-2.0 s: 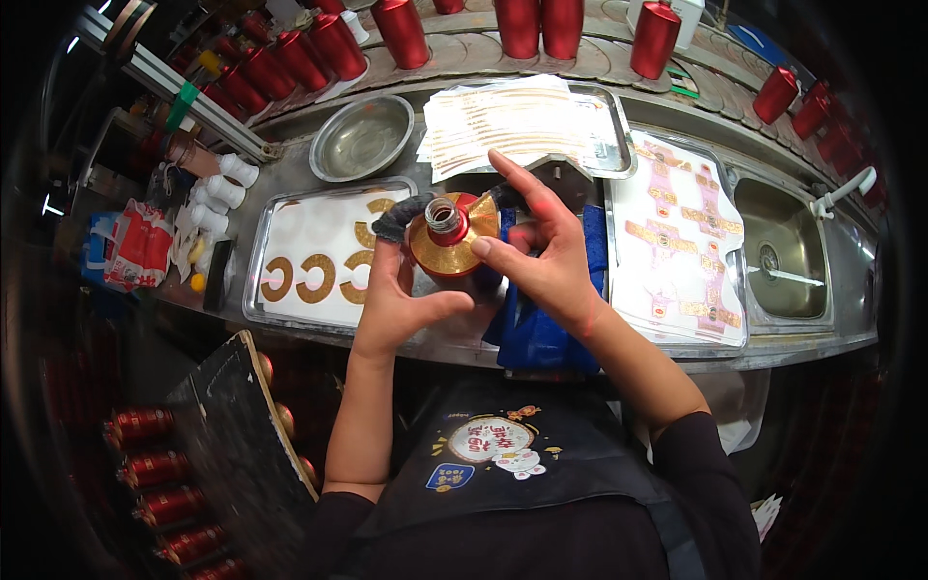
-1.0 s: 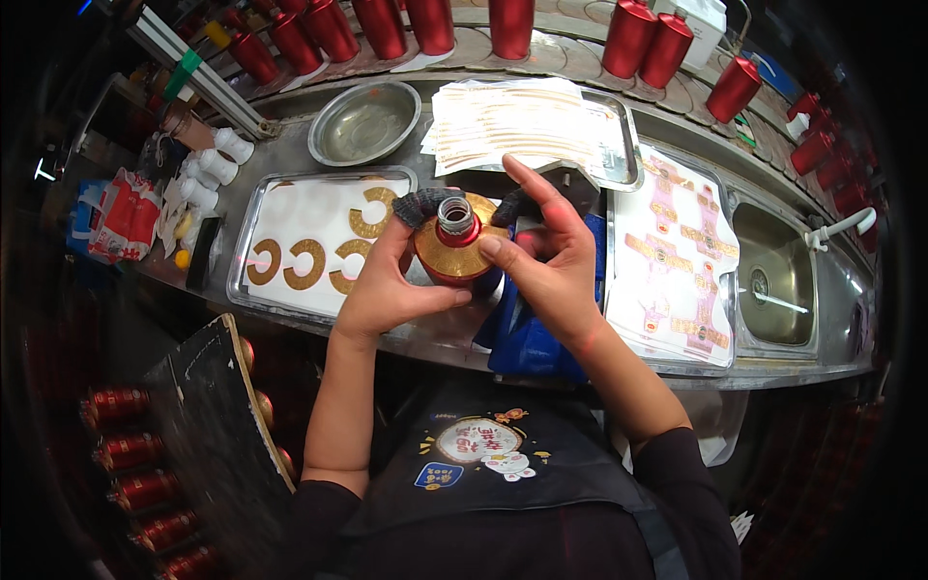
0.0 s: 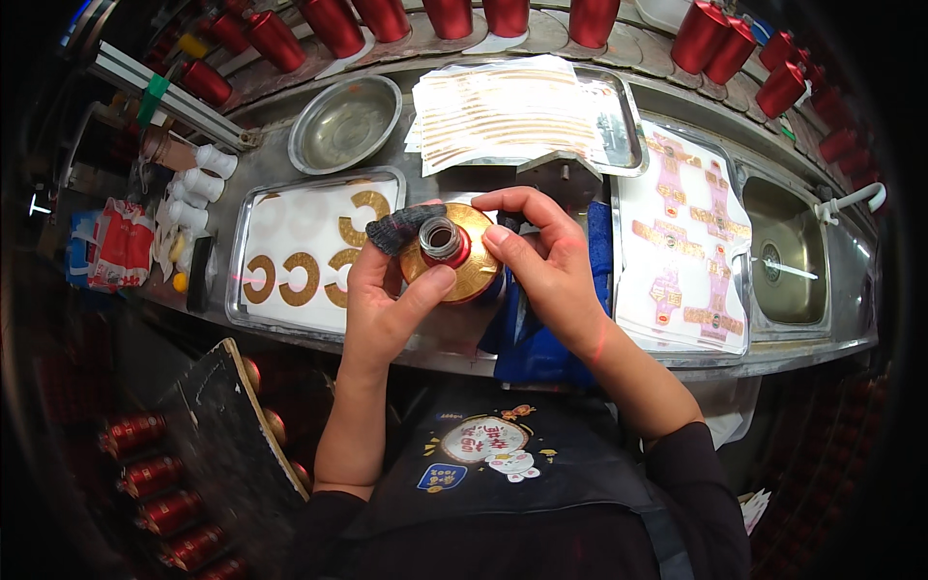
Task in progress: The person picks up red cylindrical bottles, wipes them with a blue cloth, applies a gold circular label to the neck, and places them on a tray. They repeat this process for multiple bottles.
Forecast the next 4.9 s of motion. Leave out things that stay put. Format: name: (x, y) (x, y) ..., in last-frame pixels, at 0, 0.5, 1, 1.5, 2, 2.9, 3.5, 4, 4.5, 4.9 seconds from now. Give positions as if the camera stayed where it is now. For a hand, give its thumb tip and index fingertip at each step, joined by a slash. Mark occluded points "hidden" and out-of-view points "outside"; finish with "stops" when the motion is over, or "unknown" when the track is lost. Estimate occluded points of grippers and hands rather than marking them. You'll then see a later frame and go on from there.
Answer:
red bottle with gold shoulder label: (454, 261) (454, 261) (454, 259) (457, 260) (460, 266) (464, 261) (476, 259) (472, 253) (483, 257) (474, 254)
blue plastic scraper: hidden hidden hidden (560, 257) (523, 214) (496, 288) (493, 279) (504, 276) (491, 282) (490, 282)
left hand: (447, 272)/(429, 203) (446, 274)/(426, 203) (456, 279)/(427, 203) (459, 275)/(434, 206) (465, 286)/(441, 210) (493, 299)/(451, 215) (507, 279)/(453, 216) (513, 284)/(429, 189) (508, 293)/(458, 211) (505, 284)/(445, 209)
right hand: (486, 231)/(477, 200) (479, 262)/(481, 215) (476, 261)/(481, 214) (554, 186)/(537, 182) (524, 206)/(526, 175) (513, 312)/(494, 309) (518, 294)/(495, 284) (516, 283)/(508, 278) (510, 291)/(491, 285) (500, 287)/(493, 283)

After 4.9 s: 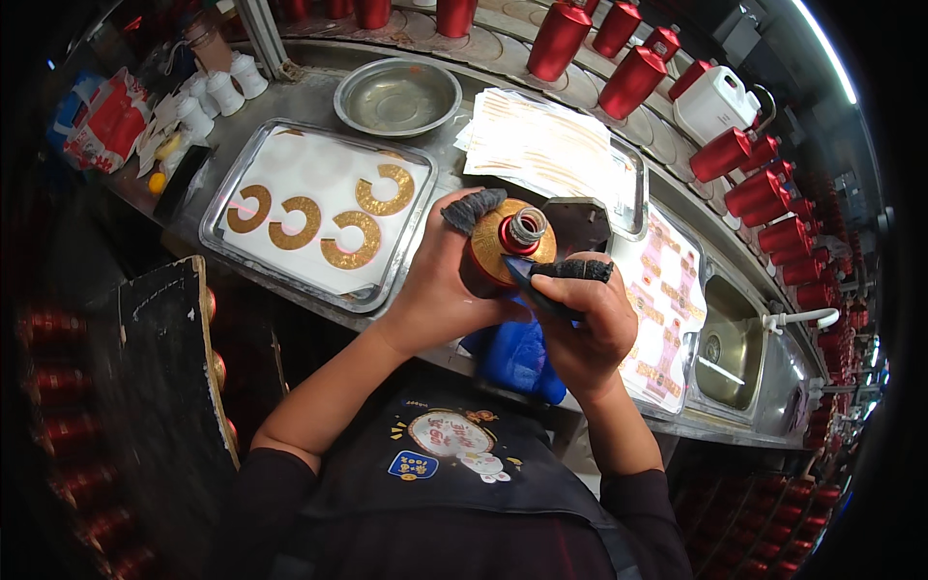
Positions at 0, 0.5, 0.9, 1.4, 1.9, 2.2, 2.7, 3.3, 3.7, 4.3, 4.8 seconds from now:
blue plastic scraper: (528, 281) (529, 283) (482, 296) (514, 324) (548, 221) (583, 227) (542, 198) (521, 191) (558, 197) (523, 297) (474, 327)
left hand: (518, 292)/(496, 208) (519, 297)/(494, 202) (520, 286)/(482, 216) (512, 290)/(481, 223) (488, 312)/(493, 222) (487, 325)/(480, 200) (504, 323)/(501, 216) (499, 325)/(490, 217) (518, 305)/(501, 215) (506, 305)/(497, 221) (513, 301)/(473, 225)
right hand: (529, 290)/(538, 282) (530, 300)/(541, 282) (495, 318)/(493, 302) (517, 334)/(529, 317) (545, 215)/(554, 204) (578, 210)/(589, 197) (537, 199)/(543, 185) (499, 187)/(497, 166) (562, 205)/(568, 186) (527, 319)/(528, 309) (494, 343)/(481, 336)

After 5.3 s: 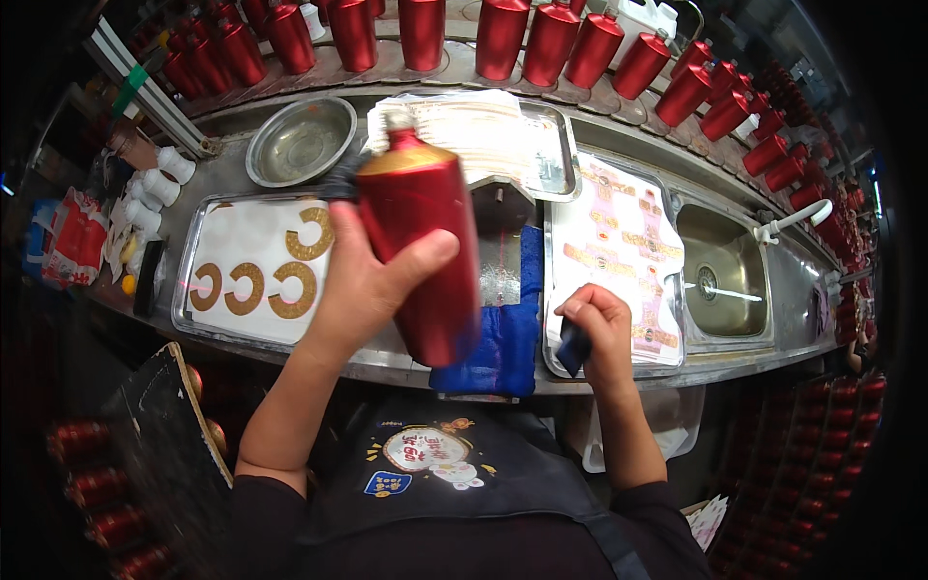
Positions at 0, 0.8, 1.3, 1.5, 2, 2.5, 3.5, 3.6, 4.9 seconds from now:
red bottle with gold shoulder label: (422, 246) (494, 295) (491, 289) stops
blue plastic scraper: (573, 348) (534, 395) (571, 378) (565, 377) (565, 368) (580, 346) hidden hidden (566, 426)
thin gold decal strip: hidden hidden (446, 172) (446, 172) (447, 171) (413, 163) (495, 359) stops
left hand: (448, 244)/(392, 191) (515, 280)/(461, 251) (372, 180)/(346, 188) (374, 172)/(350, 185) (380, 180)/(347, 187) (404, 152)/(375, 150) (452, 364)/(423, 316) (449, 360)/(418, 312) (467, 361)/(429, 287)
right hand: (564, 298)/(558, 308) (505, 365)/(537, 298) (555, 328)/(561, 281) (549, 327)/(555, 278) (549, 322)/(555, 278) (571, 292)/(571, 250) (533, 361)/(543, 365) (533, 361)/(543, 365) (546, 370)/(554, 377)

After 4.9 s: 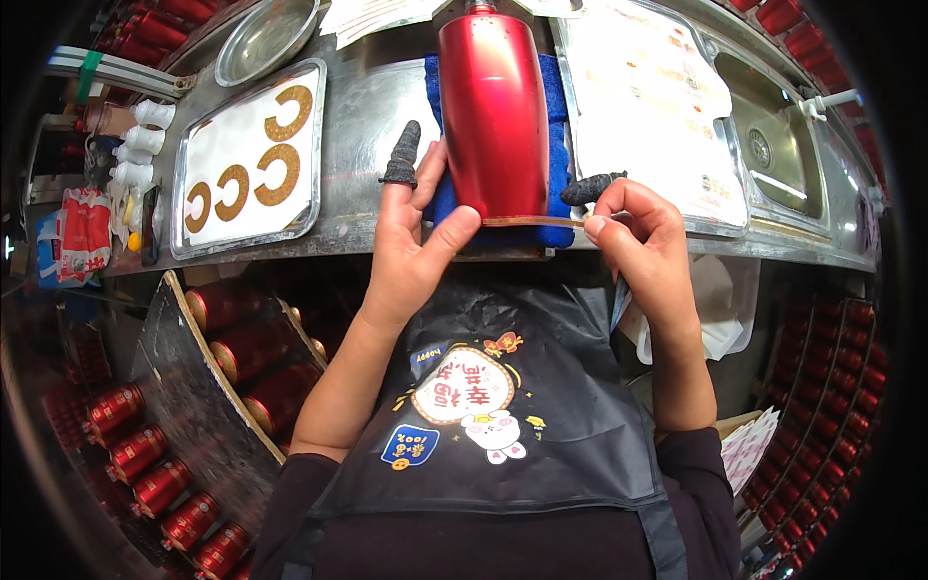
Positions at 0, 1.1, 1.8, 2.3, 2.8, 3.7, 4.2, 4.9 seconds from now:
blue plastic scraper: (621, 300) (613, 295) (601, 286) (595, 278) (595, 276) (608, 287) (615, 288) (597, 286)
thin gold decal strip: (528, 220) (525, 220) (528, 214) (522, 208) (507, 208) (515, 212) (523, 213) (512, 212)
left hand: (480, 214)/(424, 137) (471, 204)/(427, 136) (504, 260)/(480, 205) (493, 254)/(477, 224) (515, 240)/(506, 229) (474, 246)/(462, 210) (486, 248)/(480, 215) (512, 222)/(492, 159)
right hand: (587, 222)/(598, 232) (582, 220)/(593, 230) (569, 211)/(581, 219) (564, 204)/(575, 212) (560, 206)/(572, 214) (568, 217)/(579, 223) (575, 219)/(585, 224) (558, 217)/(568, 219)

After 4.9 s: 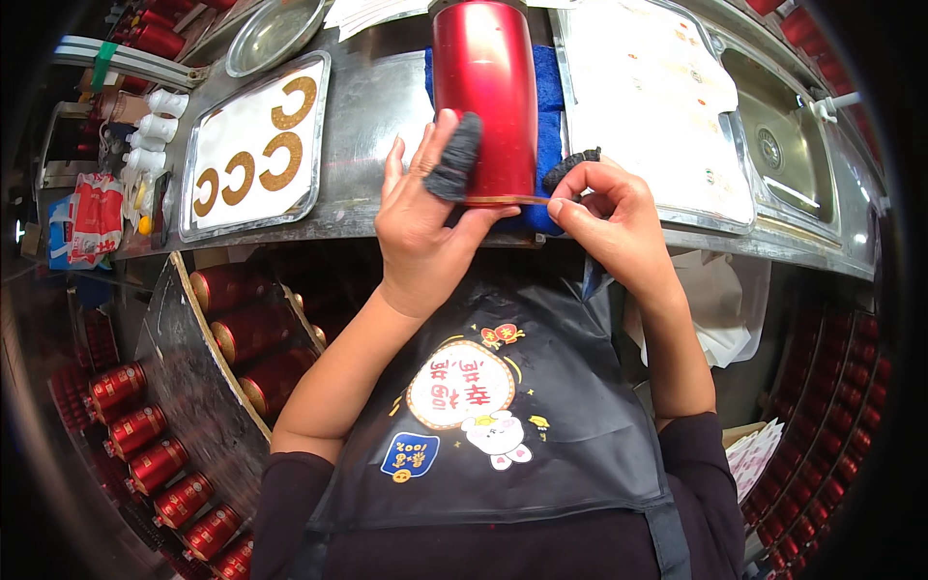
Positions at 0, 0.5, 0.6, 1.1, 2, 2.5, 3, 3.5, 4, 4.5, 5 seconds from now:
left hand: (505, 209)/(483, 144) (483, 240)/(467, 203) (490, 236)/(479, 203) (509, 209)/(492, 153) (492, 229)/(508, 199) (476, 231)/(448, 181) (475, 239)/(465, 207) (504, 216)/(524, 181) (475, 241)/(454, 204) (481, 230)/(490, 195) (480, 231)/(452, 182)

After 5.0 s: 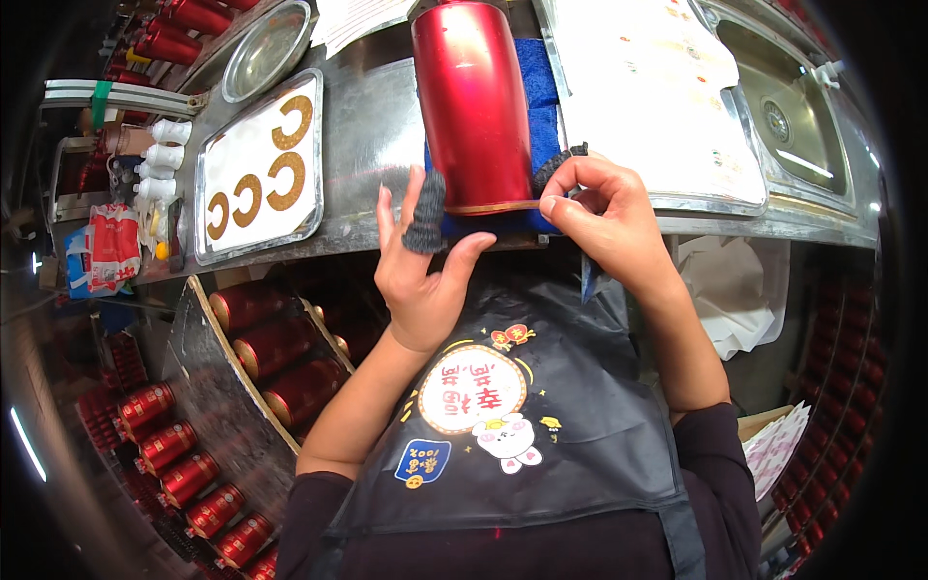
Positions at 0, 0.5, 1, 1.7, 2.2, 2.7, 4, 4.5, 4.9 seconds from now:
red bottle with gold shoulder label: (473, 104) (473, 104) (471, 105) (473, 104) (470, 108) (471, 106) (472, 105) (478, 103) (489, 95)
blue plastic scraper: (590, 275) (596, 273) (587, 272) (554, 281) (547, 299) hidden hidden hidden hidden
left hand: (484, 236)/(450, 189) (486, 246)/(472, 212) (494, 210)/(472, 158) (477, 242)/(468, 211) (498, 214)/(448, 145) (474, 249)/(462, 221) (495, 209)/(438, 125) (495, 201)/(445, 132) (476, 192)/(427, 130)
right hand: (543, 204)/(552, 210) (553, 200)/(560, 206) (544, 204)/(551, 207) (507, 203)/(543, 190) (535, 226)/(536, 194) (486, 206)/(521, 168) (538, 261)/(528, 236) (549, 259)/(522, 241) (484, 247)/(481, 242)

